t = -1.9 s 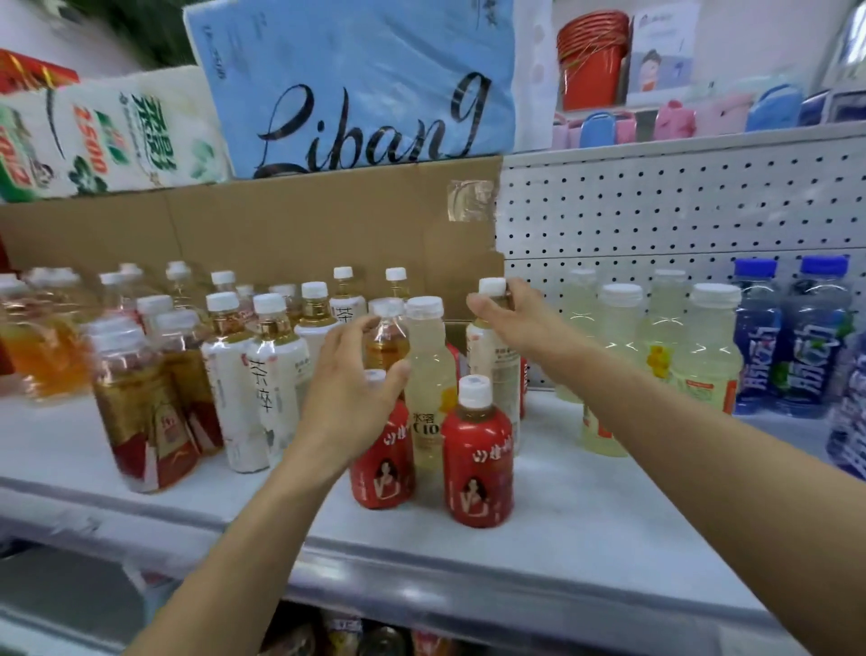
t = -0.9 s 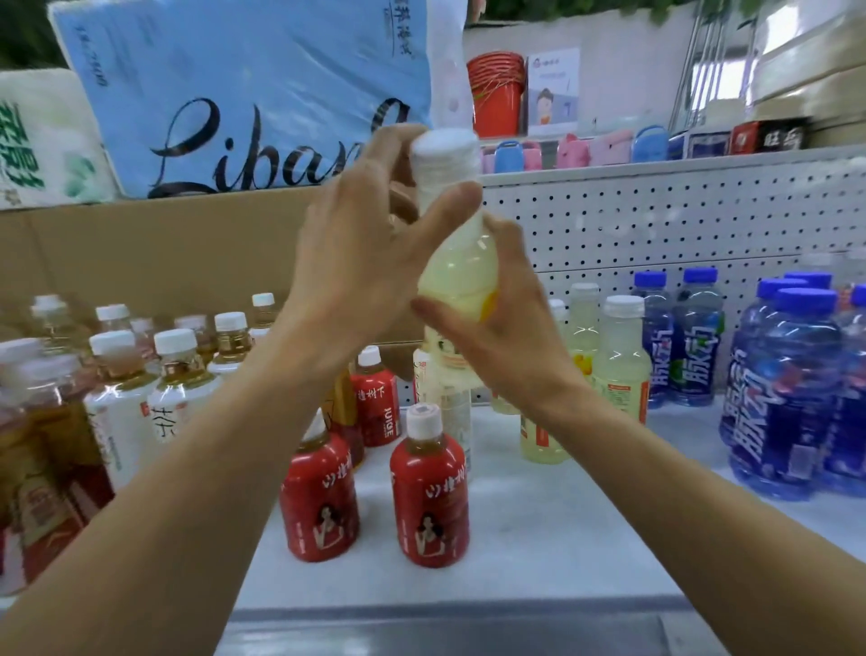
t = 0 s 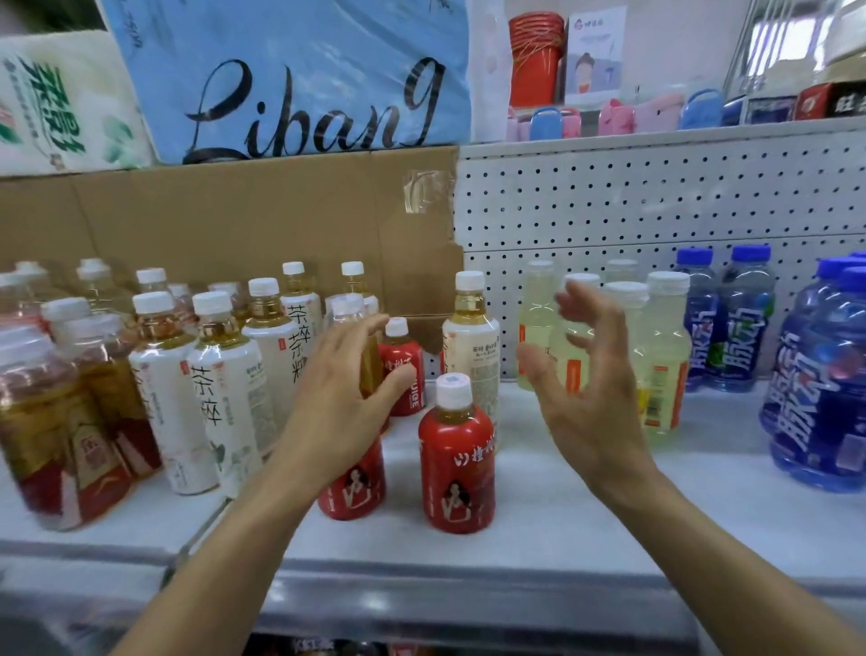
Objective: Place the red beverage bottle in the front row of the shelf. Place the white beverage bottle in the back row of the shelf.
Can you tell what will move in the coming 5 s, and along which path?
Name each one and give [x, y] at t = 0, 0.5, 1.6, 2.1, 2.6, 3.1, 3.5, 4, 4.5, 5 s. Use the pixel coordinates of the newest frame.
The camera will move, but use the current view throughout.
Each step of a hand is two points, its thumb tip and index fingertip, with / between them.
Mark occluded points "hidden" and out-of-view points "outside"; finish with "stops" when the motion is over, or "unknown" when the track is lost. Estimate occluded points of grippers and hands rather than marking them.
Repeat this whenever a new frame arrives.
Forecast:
white-label tea bottle: [471, 354] [471, 351] [386, 423] [270, 384] [302, 373] stops
gold and red energy drink bottle: [355, 354] [355, 354] [355, 354] [355, 354] [353, 374] [376, 415] [313, 434] [163, 441] [145, 432] [143, 435]
gold and red energy drink bottle: hidden hidden [7, 404] [7, 404] [7, 404] [7, 404] [7, 404] [7, 404] [19, 406] [42, 410]
left hand: [410, 364]/[389, 309] [445, 481]/[320, 366] [267, 435]/[100, 375] [273, 439]/[168, 355] [290, 441]/[138, 369] [304, 423]/[206, 361] [204, 469]/[157, 408] [59, 471]/outside outside outside/[9, 327]
right hand: [514, 346]/[562, 285] [437, 364]/[467, 322] [348, 417]/[379, 370] [233, 371]/[290, 333] [308, 343]/[349, 307] [325, 404]/[362, 351] [241, 443]/[295, 379] [51, 447]/[131, 381] [10, 425]/[132, 358] [38, 268]/[65, 250]

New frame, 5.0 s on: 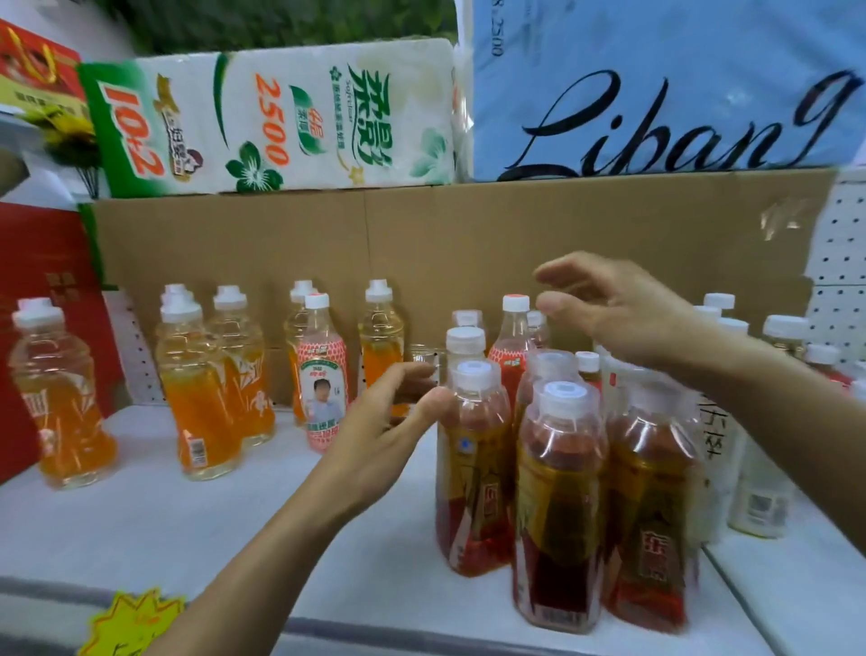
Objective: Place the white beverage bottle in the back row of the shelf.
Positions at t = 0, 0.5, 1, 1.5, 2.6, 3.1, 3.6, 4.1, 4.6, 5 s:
pink lychee soda bottle: [322, 375] [322, 375] [314, 378] [289, 409] outside outside outside outside outside outside
pink lychee soda bottle: [514, 354] [471, 351] [355, 400] [323, 415] outside hidden hidden outside outside outside
left hand: [444, 389]/[444, 364] [277, 323]/[272, 295] [317, 314]/[329, 325] [289, 324]/[308, 345] outside/[691, 566] unknown
right hand: [535, 297]/[526, 275] [467, 321]/[470, 311] [355, 331]/[353, 322] [301, 364]/[346, 318] outside/[809, 626] unknown

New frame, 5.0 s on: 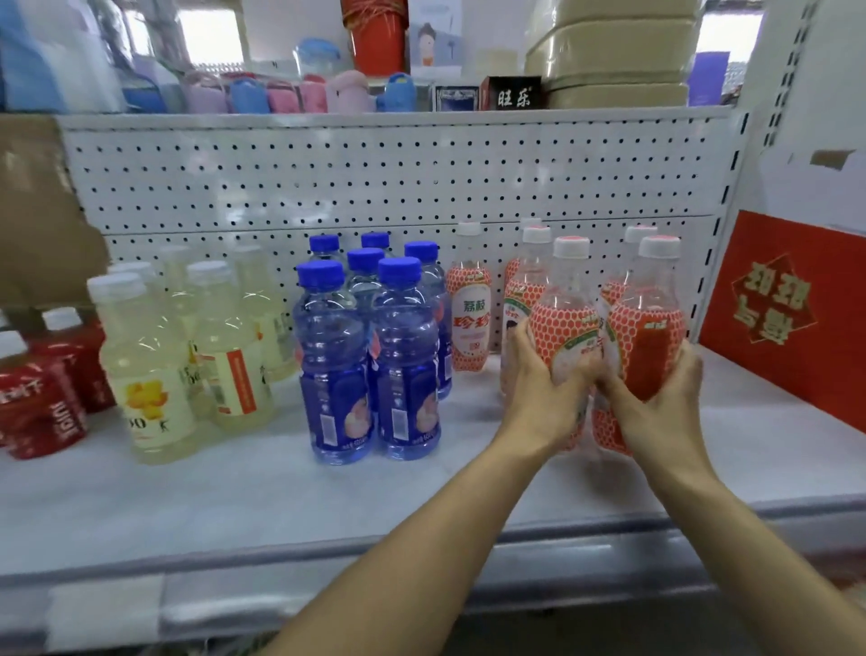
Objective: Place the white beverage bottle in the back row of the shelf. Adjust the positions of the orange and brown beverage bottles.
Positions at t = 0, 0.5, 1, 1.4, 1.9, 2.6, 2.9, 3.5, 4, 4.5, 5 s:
pink lychee soda bottle: [563, 345] [529, 353] hidden hidden hidden hidden hidden hidden hidden hidden hidden
pink lychee soda bottle: [641, 348] [578, 366] hidden hidden hidden hidden hidden hidden hidden hidden hidden
left hand: [616, 357]/[545, 308] [373, 425]/[354, 371] [13, 474]/outside outside outside outside outside outside outside outside outside
right hand: [592, 359]/[662, 330] [401, 375]/[423, 308] [30, 470]/[1, 420] outside outside outside outside outside outside outside outside

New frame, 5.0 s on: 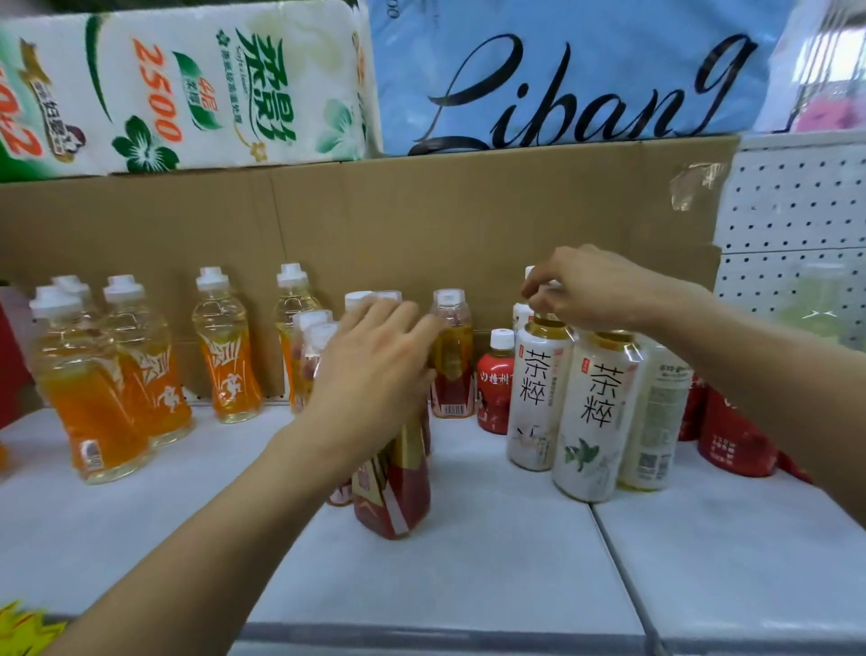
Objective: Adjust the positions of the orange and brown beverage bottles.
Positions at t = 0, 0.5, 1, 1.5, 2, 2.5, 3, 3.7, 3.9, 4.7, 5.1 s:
white-label tea bottle with leaf print: [597, 403] [624, 412] [621, 411] [589, 401] [600, 394] stops
white-label tea bottle: [539, 385] [555, 388] [558, 387] [524, 377] stops
small red juice bottle: [497, 383] [499, 385] [491, 401] [503, 456] [499, 460] [462, 488] [460, 486] [460, 486] [460, 486] [460, 486] [448, 490]
orange sports drink bottle: [296, 335] [296, 335] [296, 335] [296, 335] [296, 335] [296, 335] [296, 335] [297, 344] [272, 346] [234, 361] [234, 361]
orange sports drink bottle: [85, 387] [85, 387] [85, 387] [85, 387] [85, 387] [85, 387] [85, 387] [100, 380] [100, 375] [89, 375] [89, 375]
left hand: [435, 362]/[444, 318] [523, 349]/[503, 336] [493, 368]/[486, 347] [519, 400]/[506, 368] [492, 456]/[488, 395] [349, 519]/[364, 478] [242, 499]/[247, 447] [129, 414]/[75, 362] [128, 409]/[82, 358] [141, 481]/[146, 397] [337, 540]/[346, 438]
right hand: [529, 299]/[521, 298] [555, 316]/[563, 298] [559, 312]/[565, 290] [516, 288]/[510, 270] [485, 457]/[484, 380] [416, 507]/[470, 436] [216, 479]/[254, 392] [263, 362]/[334, 337] [252, 368]/[303, 352] [152, 472]/[163, 439] [409, 515]/[508, 437]

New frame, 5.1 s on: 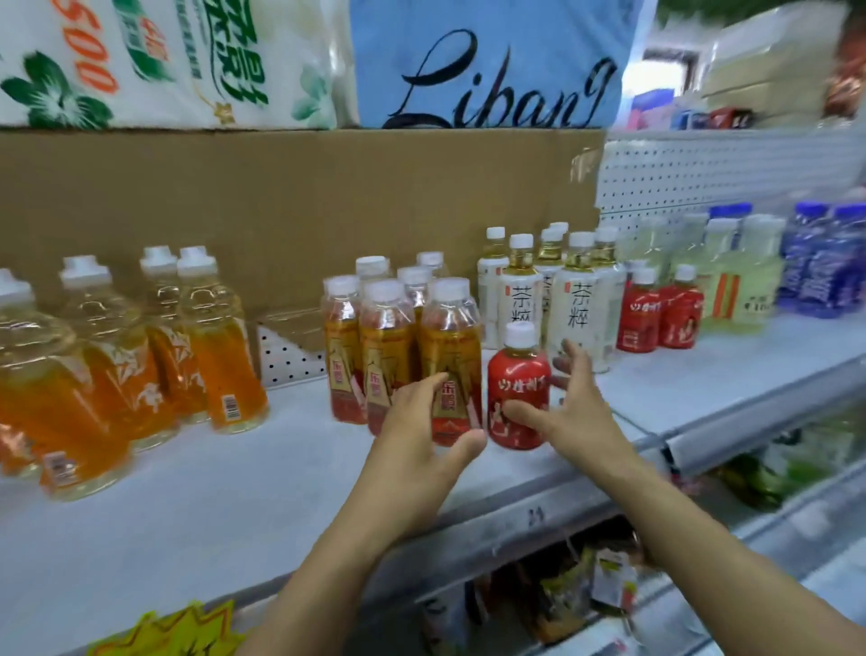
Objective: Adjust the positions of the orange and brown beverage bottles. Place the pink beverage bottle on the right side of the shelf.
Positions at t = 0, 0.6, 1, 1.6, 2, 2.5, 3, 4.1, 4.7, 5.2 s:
small red juice bottle: [518, 388] [683, 374] [725, 334] [736, 312] [800, 299] hidden hidden hidden hidden hidden
pink lychee soda bottle: hidden hidden hidden hidden hidden [847, 241] [847, 241] outside stops
pink lychee soda bottle: hidden hidden hidden hidden [846, 233] [846, 233] [846, 233] [846, 233] [851, 221] [815, 226]
pink lychee soda bottle: hidden hidden hidden hidden hidden [781, 236] [781, 236] [781, 236] [781, 236] [765, 243]
left hand: [487, 426]/[451, 362] [672, 384]/[625, 338] [696, 352]/[681, 323] [710, 338]/[670, 300] outside/[829, 291] outside outside/[843, 246] outside [823, 245]/[791, 232] [776, 266]/[751, 258]
right hand: [502, 411]/[551, 340] [658, 395]/[656, 355] [693, 351]/[708, 324] [719, 355]/[709, 322] outside/[852, 295] outside outside outside outside [787, 265]/[786, 252]

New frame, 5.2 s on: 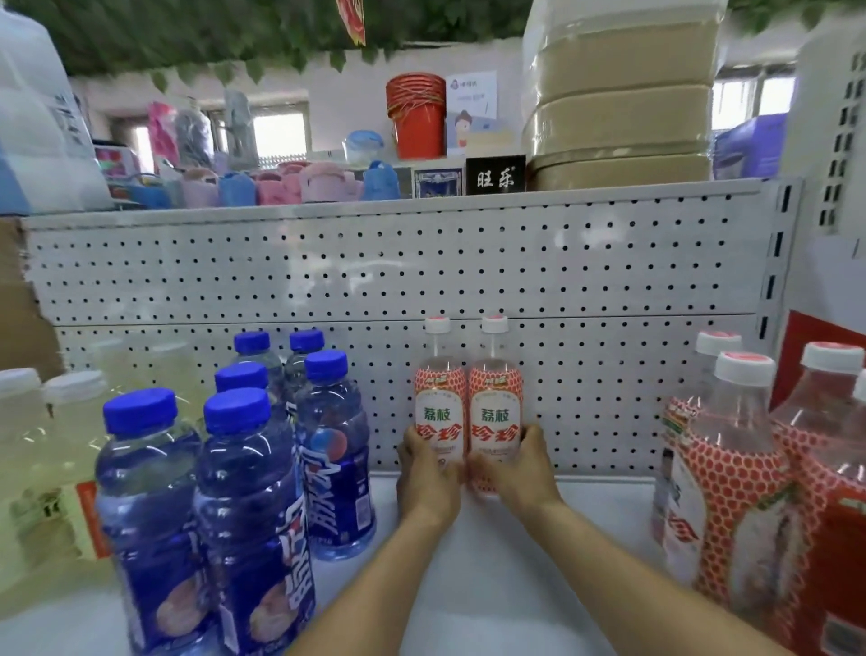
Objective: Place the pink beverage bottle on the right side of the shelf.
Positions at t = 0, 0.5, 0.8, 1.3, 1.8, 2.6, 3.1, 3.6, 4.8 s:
pink lychee soda bottle: [728, 494] [728, 494] [728, 494] [716, 490] [650, 512] [454, 444] [451, 439] [410, 422] [415, 447]
pink lychee soda bottle: [836, 534] [836, 534] [836, 534] [836, 534] [783, 531] [561, 461] [552, 441] [593, 430] [594, 448]
pink lychee soda bottle: [440, 403] [449, 403] [463, 423] [469, 451] [469, 451] [469, 451] [469, 451] [469, 451] [491, 412]
pink lychee soda bottle: [495, 403] [520, 401] [522, 402] [518, 402] [518, 402] [518, 402] [518, 402] [518, 402] [529, 410]
left hand: [459, 461]/[420, 430] [463, 462]/[428, 426] [507, 481]/[446, 424] [790, 620]/[717, 516] [728, 649]/[663, 544] [499, 532]/[445, 468] [483, 503]/[436, 454] [441, 478]/[387, 396] [487, 321]/[478, 294]
right hand: [468, 466]/[507, 434] [499, 459]/[528, 439] [510, 484]/[544, 421] outside outside/[815, 586] [524, 569]/[560, 493] [516, 532]/[552, 476] [565, 471]/[631, 394] [510, 322]/[517, 298]

